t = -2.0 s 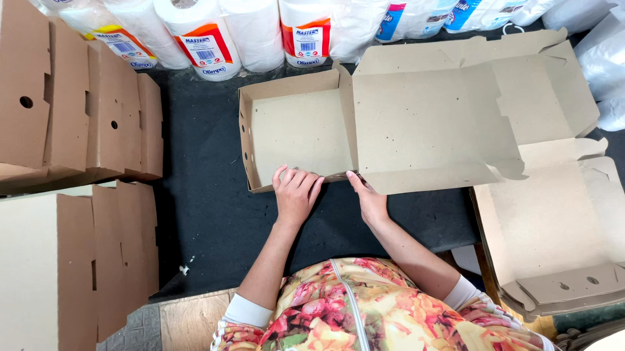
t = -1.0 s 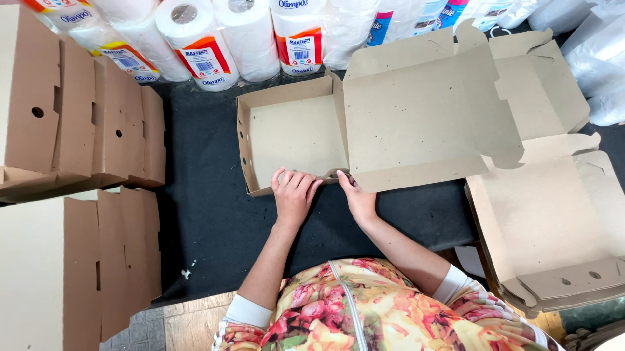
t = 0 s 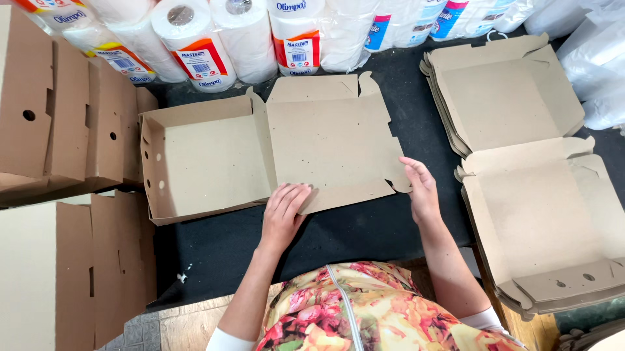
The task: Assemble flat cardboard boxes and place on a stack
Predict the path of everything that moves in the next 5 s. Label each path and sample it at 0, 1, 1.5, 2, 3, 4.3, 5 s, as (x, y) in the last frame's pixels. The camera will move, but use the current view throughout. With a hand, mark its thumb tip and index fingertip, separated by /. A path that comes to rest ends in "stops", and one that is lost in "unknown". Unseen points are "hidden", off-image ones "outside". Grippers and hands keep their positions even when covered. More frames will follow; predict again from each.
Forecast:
brown cardboard box: (275, 151) (270, 147) (268, 148) (270, 146) (298, 137) (279, 136) (280, 136)
left hand: (313, 207)/(310, 188) (313, 183)/(312, 179) (312, 184)/(310, 181) (307, 185)/(306, 183) (301, 43)/(308, 51) (195, 221)/(203, 195) (299, 202)/(294, 165)
right hand: (409, 168)/(406, 157) (383, 174)/(389, 173) (380, 175)/(384, 176) (397, 158)/(398, 147) (437, 152)/(438, 122) (331, 195)/(325, 187) (342, 170)/(350, 166)

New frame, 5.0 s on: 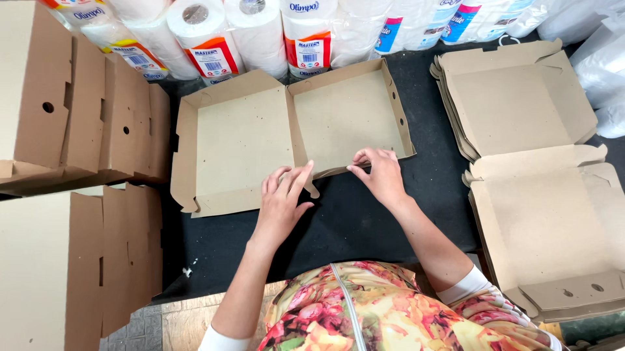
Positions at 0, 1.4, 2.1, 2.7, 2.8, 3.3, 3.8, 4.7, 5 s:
brown cardboard box: (291, 135) (337, 130) (334, 127) (331, 124) (332, 125) (333, 124) (334, 123) (309, 122) (299, 122)
left hand: (307, 200)/(305, 163) (333, 204)/(327, 183) (220, 202)/(224, 197) (217, 197)/(219, 194) (223, 194)/(223, 193) (224, 191)/(225, 193) (239, 187)/(238, 188) (193, 163)/(176, 167) (181, 121)/(151, 118)
right hand: (351, 170)/(359, 166) (392, 164)/(397, 163) (281, 224)/(270, 208) (271, 177)/(272, 178) (271, 179)/(273, 181) (272, 181)/(273, 182) (271, 183)/(273, 183) (373, 107)/(383, 77) (411, 111)/(432, 91)

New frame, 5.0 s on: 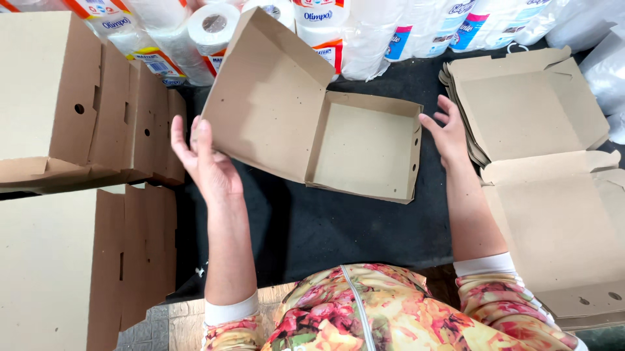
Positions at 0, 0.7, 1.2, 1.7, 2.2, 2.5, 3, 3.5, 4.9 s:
brown cardboard box: (312, 127) (350, 128) (348, 127) (345, 128) (345, 129) (345, 130) (347, 127) (347, 131) (340, 134)
left hand: (202, 124)/(174, 122) (300, 147)/(296, 97) (292, 186)/(283, 153) (291, 165)/(284, 157) (296, 170)/(287, 160) (297, 172)/(288, 162) (293, 168)/(287, 162) (296, 170)/(292, 164) (296, 178)/(287, 171)
right hand: (421, 117)/(442, 98) (398, 163)/(400, 164) (421, 149)/(407, 143) (398, 153)/(406, 144) (401, 157)/(401, 149) (401, 158)/(400, 151) (405, 148)/(396, 152) (402, 156)/(398, 159) (389, 167)/(393, 161)

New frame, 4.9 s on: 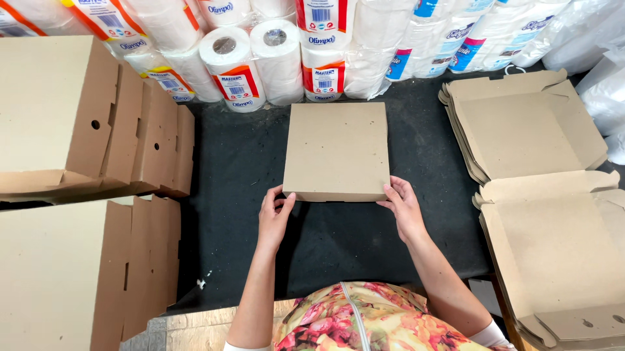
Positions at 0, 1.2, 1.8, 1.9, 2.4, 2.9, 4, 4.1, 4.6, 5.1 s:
brown cardboard box: (337, 151) (21, 288) (8, 274) (28, 258) stops
brown cardboard box: (547, 187) (547, 187) (547, 187) (547, 187) (547, 187) (547, 187) (565, 191) (566, 189) (610, 195) (562, 182)
left hand: (294, 194)/(285, 187) outside outside outside (179, 291)/(105, 320) (383, 174)/(370, 144) (538, 261)/(539, 263) (544, 257)/(542, 258) (575, 230)/(575, 235) (540, 246)/(536, 247)
right hand: (385, 184)/(390, 178) (109, 251)/(79, 216) (75, 250)/(62, 190) (81, 253)/(71, 191) (251, 216)/(240, 203) (453, 247)/(457, 229) outside outside (616, 345)/(622, 328) outside/(623, 283)

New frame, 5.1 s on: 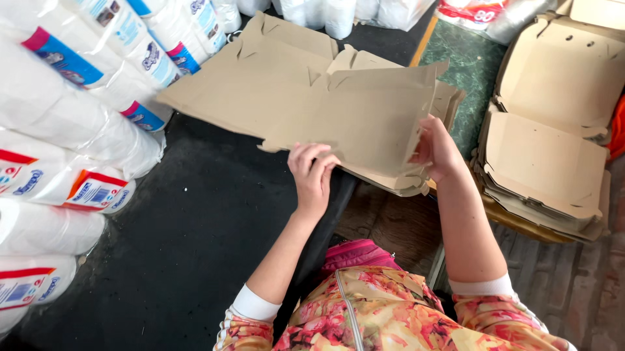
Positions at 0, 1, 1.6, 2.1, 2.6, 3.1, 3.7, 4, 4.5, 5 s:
brown cardboard box: (308, 102) (281, 162) (152, 219) (127, 229) (90, 250) (103, 233) (123, 228) stops
left hand: (331, 160)/(332, 161) (157, 196)/(168, 173) (13, 328)/(26, 270) outside/(1, 269) outside (251, 291)/(247, 282) (243, 269)/(232, 265) (242, 270)/(235, 269) (240, 272)/(238, 274) (240, 273)/(237, 274)
right hand: (422, 117)/(399, 120) (399, 195)/(392, 183) (296, 214)/(292, 217) (284, 217)/(289, 183) (258, 260)/(239, 264) (251, 248)/(235, 256) (267, 209)/(268, 205) (258, 222)/(254, 216) (259, 211)/(256, 211) (250, 230)/(246, 229)

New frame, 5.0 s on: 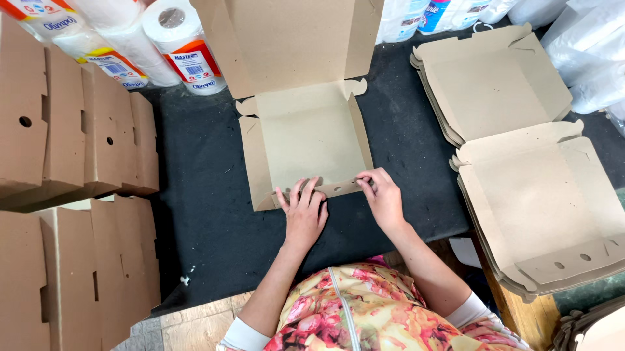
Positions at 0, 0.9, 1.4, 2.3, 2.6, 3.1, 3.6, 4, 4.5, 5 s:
brown cardboard box: (301, 96) (298, 98) (298, 98) (303, 97) (317, 118) (361, 128) (358, 125) (354, 123) (349, 121) (321, 140)
left hand: (323, 203)/(322, 202) (253, 212)/(252, 211) (275, 205)/(272, 206) (323, 201)/(322, 198) (282, 231)/(281, 229) (315, 209)/(309, 203) (317, 185)/(315, 175) (317, 186)/(314, 175) (317, 188)/(314, 175) (270, 195)/(274, 193)
right hand: (360, 183)/(359, 179) (294, 204)/(295, 202) (297, 199)/(299, 198) (357, 128)/(364, 106) (376, 101)/(385, 95) (415, 158)/(402, 165) (364, 172)/(366, 165) (356, 160)/(353, 167) (340, 162)/(344, 165) (364, 176)/(367, 174)

